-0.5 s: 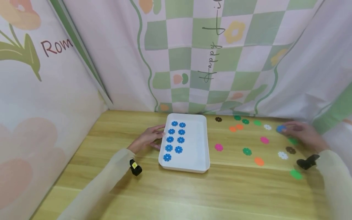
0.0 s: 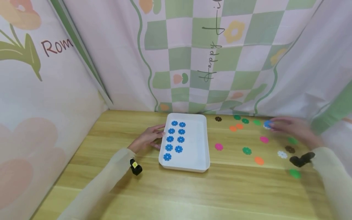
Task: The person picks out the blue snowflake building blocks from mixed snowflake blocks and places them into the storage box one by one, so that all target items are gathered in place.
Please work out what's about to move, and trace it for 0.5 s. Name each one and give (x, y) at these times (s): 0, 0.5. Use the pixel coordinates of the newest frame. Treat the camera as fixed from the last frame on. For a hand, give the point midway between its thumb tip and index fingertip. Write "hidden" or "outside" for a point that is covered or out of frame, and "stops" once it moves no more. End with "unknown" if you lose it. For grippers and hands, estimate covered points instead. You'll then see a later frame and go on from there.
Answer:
blue snowflake block: (268, 124) (226, 126)
right hand: (278, 123) (236, 125)

